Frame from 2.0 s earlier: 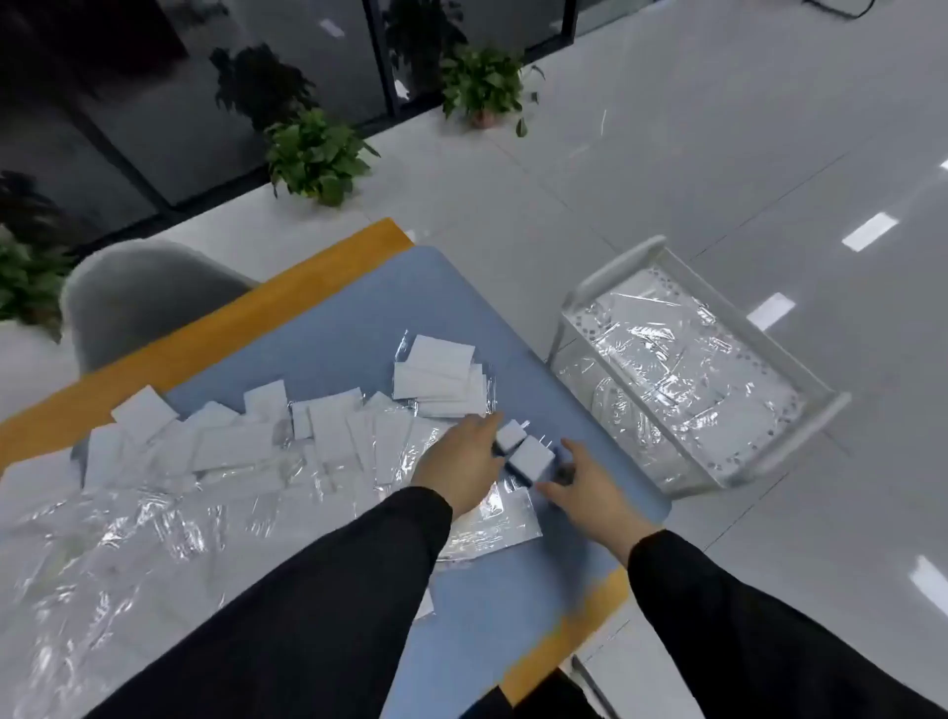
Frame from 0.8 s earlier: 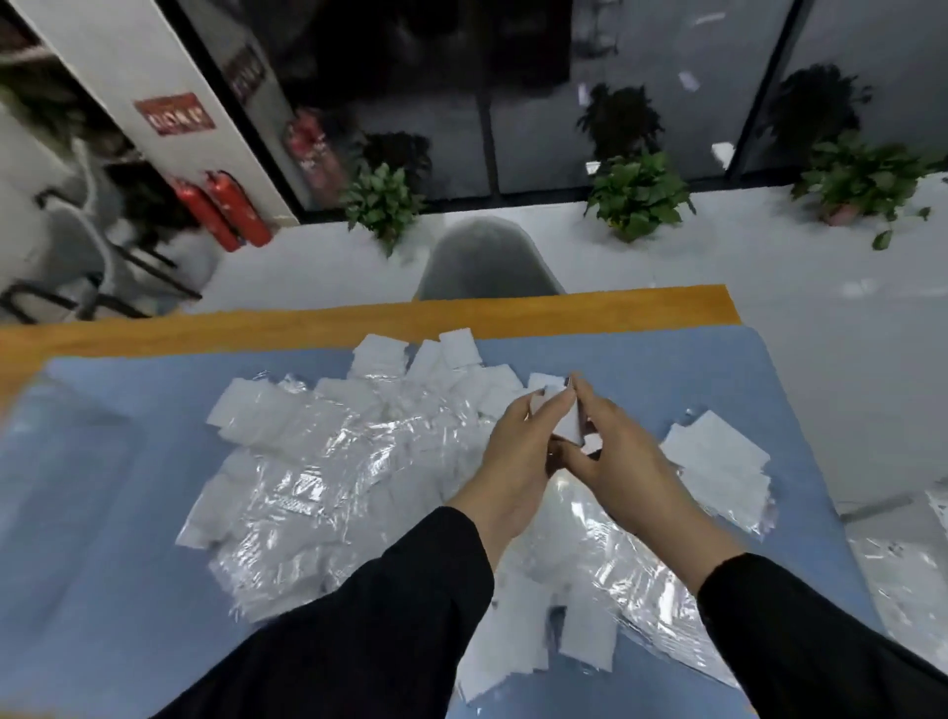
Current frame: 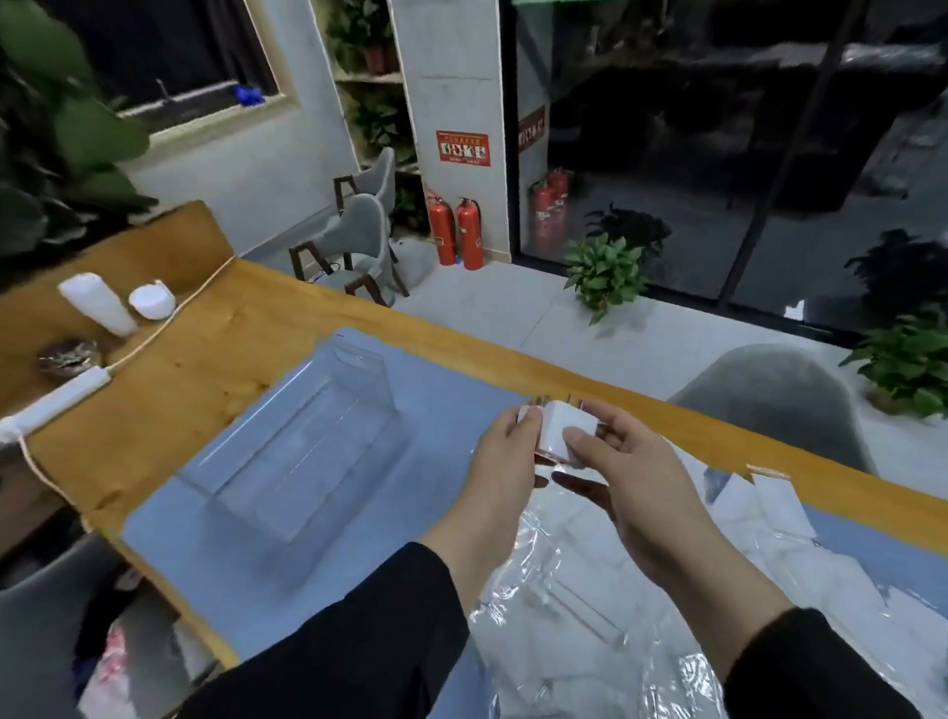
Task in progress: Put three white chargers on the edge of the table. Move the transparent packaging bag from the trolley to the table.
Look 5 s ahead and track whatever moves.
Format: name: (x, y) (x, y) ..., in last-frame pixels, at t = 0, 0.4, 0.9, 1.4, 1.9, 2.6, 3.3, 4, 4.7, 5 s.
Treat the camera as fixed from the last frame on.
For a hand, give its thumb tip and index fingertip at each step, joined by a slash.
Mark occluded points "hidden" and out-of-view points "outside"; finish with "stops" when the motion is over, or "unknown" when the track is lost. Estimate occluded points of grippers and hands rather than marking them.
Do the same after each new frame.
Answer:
small white charger: (529, 420) (343, 401) (102, 335) (66, 411) (77, 405) (45, 365) hidden hidden hidden hidden
large white charger: (566, 431) (369, 399) (112, 322) (92, 384) (82, 392) (60, 356) hidden hidden hidden hidden
left hand: (530, 411)/(555, 414) (399, 396)/(398, 394) (141, 346)/(150, 339) (68, 413)/(70, 413) (73, 407)/(76, 410) (206, 282)/(213, 279) (891, 694)/(879, 638) outside outside outside
right hand: (569, 431)/(575, 401) (405, 401)/(394, 392) (177, 333)/(164, 333) (123, 387)/(132, 395) (110, 389)/(123, 397) (235, 299)/(245, 293) outside outside outside outside

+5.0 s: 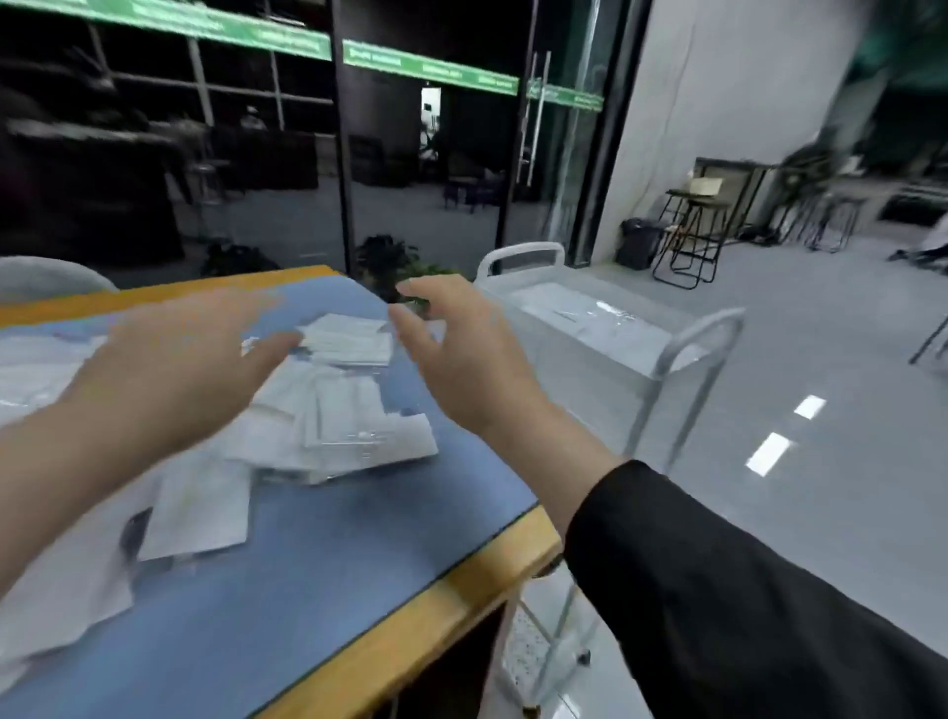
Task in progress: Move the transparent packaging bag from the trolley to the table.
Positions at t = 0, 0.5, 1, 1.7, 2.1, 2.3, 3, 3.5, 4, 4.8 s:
white tiered trolley: (592, 400) (600, 408) (683, 458) (842, 533) stops
bunch of clear packaging bags: (600, 323) (600, 323) (600, 323) (600, 323) (600, 323) (774, 410) (800, 419) (811, 422) (811, 415) (842, 381)
left hand: (284, 346)/(263, 320) (570, 351)/(559, 312) (688, 370)/(660, 390) (866, 427)/(810, 437) (810, 418)/(799, 415) (804, 417)/(795, 413) (824, 409)/(807, 372) (875, 402)/(784, 364) (865, 412)/(780, 373) (884, 388)/(838, 293)
right hand: (397, 311)/(401, 289) (671, 347)/(674, 357) (869, 429)/(876, 436) (947, 480)/(911, 394) (874, 470)/(868, 400) (863, 453)/(867, 385) (894, 461)/(889, 387) (881, 468)/(887, 415) (870, 442)/(881, 391) (885, 391)/(918, 355)

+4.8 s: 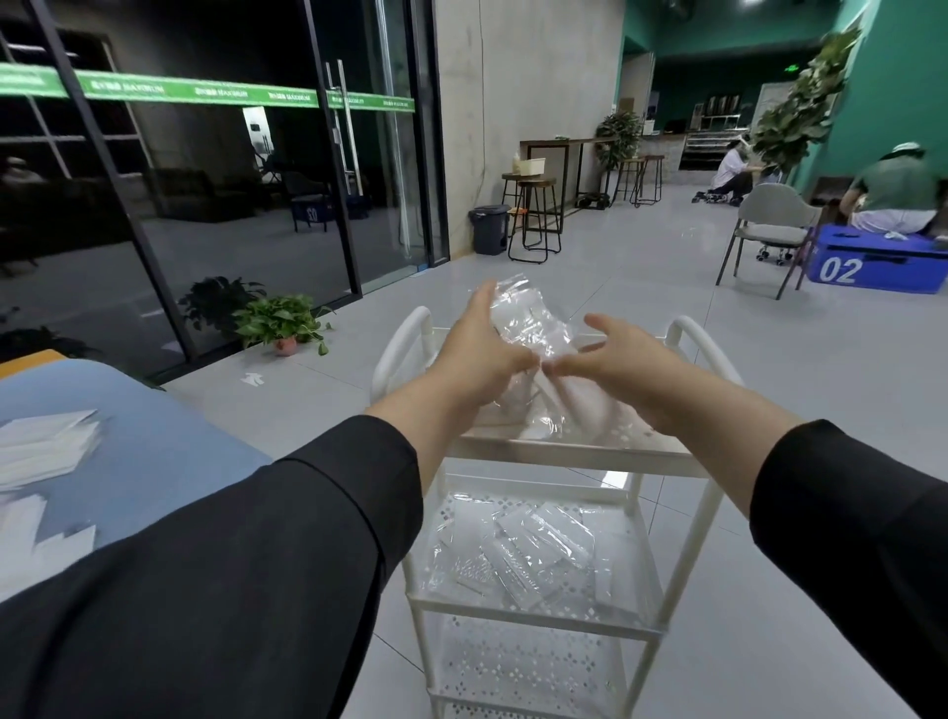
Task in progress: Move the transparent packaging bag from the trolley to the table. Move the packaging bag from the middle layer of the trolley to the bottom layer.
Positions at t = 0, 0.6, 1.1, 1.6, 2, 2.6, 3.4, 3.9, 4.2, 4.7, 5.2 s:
bunch of clear packaging bags: (539, 356) (536, 289) (172, 279) outside outside hidden hidden hidden hidden hidden hidden
stack of clear packaging bags: hidden hidden hidden hidden hidden hidden (506, 407) (516, 413) (480, 338) (459, 622) (441, 656)
single clear packaging bag: hidden hidden hidden hidden hidden hidden (530, 354) (543, 365) (554, 278) (468, 613) hidden
left hand: (538, 363)/(495, 282) (490, 271)/(452, 247) (36, 124)/(120, 160) outside outside (441, 413)/(435, 413) (495, 427)/(482, 408) (505, 410)/(503, 389) (465, 344)/(476, 324) (483, 636)/(494, 648) (440, 668)/(443, 671)
right hand: (543, 365)/(580, 320) (545, 294)/(560, 285) (270, 269)/(261, 288) outside outside (511, 413)/(544, 365) (554, 377)/(565, 377) (578, 353)/(558, 340) (597, 284)/(586, 267) (514, 672)/(497, 669) (517, 584)/(555, 517)

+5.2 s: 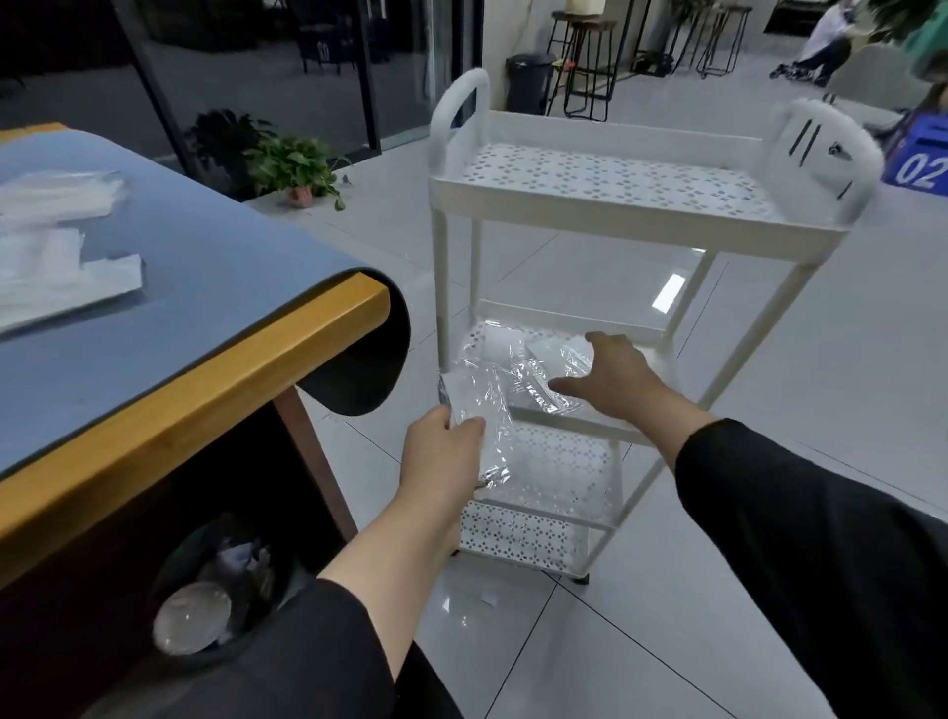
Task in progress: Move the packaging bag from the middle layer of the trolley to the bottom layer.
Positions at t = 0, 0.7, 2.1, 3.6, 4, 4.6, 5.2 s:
stack of clear packaging bags: (478, 418) (495, 393) (507, 392) (482, 412) (483, 414) (468, 430) (451, 430)
few clear packaging bags: (570, 363) (566, 363) (605, 373) (582, 368) (575, 342) (502, 443) (473, 453)
few clear packaging bags: (518, 359) (518, 359) (518, 359) (518, 359) (518, 359) (518, 359) (498, 359)
left hand: (479, 424)/(478, 432) (489, 400)/(487, 411) (518, 383)/(518, 377) (491, 411)/(495, 403) (491, 408)/(490, 400) (475, 419)/(481, 411) (454, 422)/(459, 414)
right hand: (548, 384)/(590, 335) (552, 380)/(580, 361) (604, 381)/(623, 362) (596, 383)/(605, 374) (573, 357)/(574, 331) (498, 388)/(508, 377) (498, 394)/(520, 335)

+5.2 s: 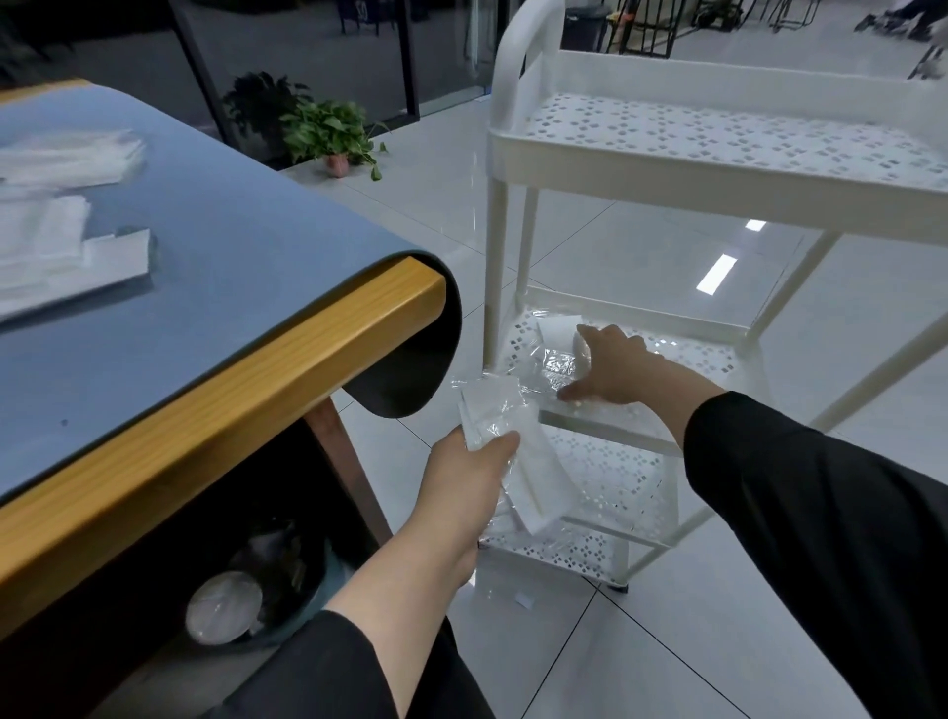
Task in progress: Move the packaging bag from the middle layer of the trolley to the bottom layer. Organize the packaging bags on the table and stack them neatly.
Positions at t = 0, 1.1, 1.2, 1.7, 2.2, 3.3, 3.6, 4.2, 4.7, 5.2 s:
stack of clear packaging bags: (508, 445) (499, 443) (506, 442) (563, 429) (46, 424) outside outside outside outside outside
few clear packaging bags: (557, 356) (579, 320) (601, 306) (615, 408) hidden hidden hidden hidden hidden hidden
left hand: (513, 436)/(518, 426) (499, 432)/(508, 424) (506, 433)/(513, 424) (542, 390)/(558, 390) (65, 364)/(117, 334) unknown
right hand: (556, 396)/(582, 327) (571, 351)/(589, 337) (586, 342)/(594, 322) (591, 449)/(583, 428) (26, 541)/(100, 467) outside outside outside outside outside

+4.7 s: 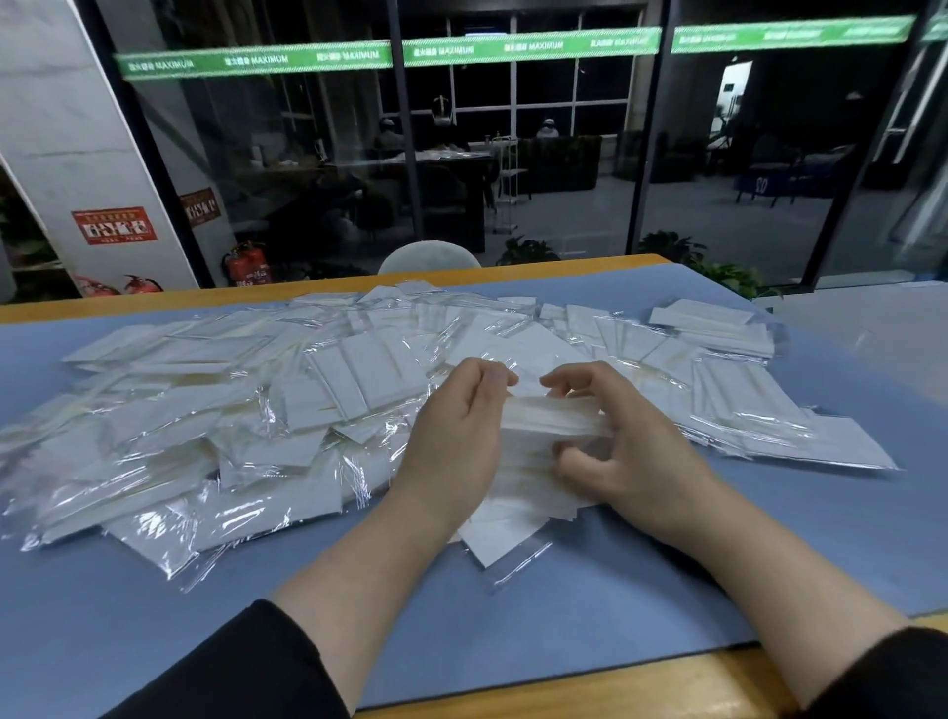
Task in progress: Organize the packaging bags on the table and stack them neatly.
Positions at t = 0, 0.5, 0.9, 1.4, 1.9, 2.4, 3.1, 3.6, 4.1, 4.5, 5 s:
stack of clear packaging bags: (545, 430) (555, 411) (606, 364) (600, 337) (597, 332) (575, 337) (573, 338) (644, 379) (666, 410) (810, 429) (833, 463)
few clear bags with white inserts: (748, 400) (748, 400) (748, 400) (712, 397) (712, 370) (664, 363) (636, 367) (650, 393) hidden hidden hidden
left hand: (497, 362)/(518, 382) (549, 437)/(548, 372) (598, 404)/(582, 372) (588, 347)/(569, 317) (595, 343)/(568, 312) (568, 336)/(559, 310) (567, 345)/(537, 298) (616, 356)/(623, 352) (614, 308)/(632, 350) (742, 328)/(750, 377) (800, 425)/(789, 413)
right hand: (559, 449)/(544, 388) (579, 438)/(578, 359) (640, 372)/(649, 292) (709, 447)/(736, 360) (780, 368)/(781, 381) (683, 344)/(689, 327) (698, 389)/(686, 382) (678, 382)/(710, 344) (668, 409)/(686, 366) (796, 445)/(851, 387) (822, 502)/(874, 391)

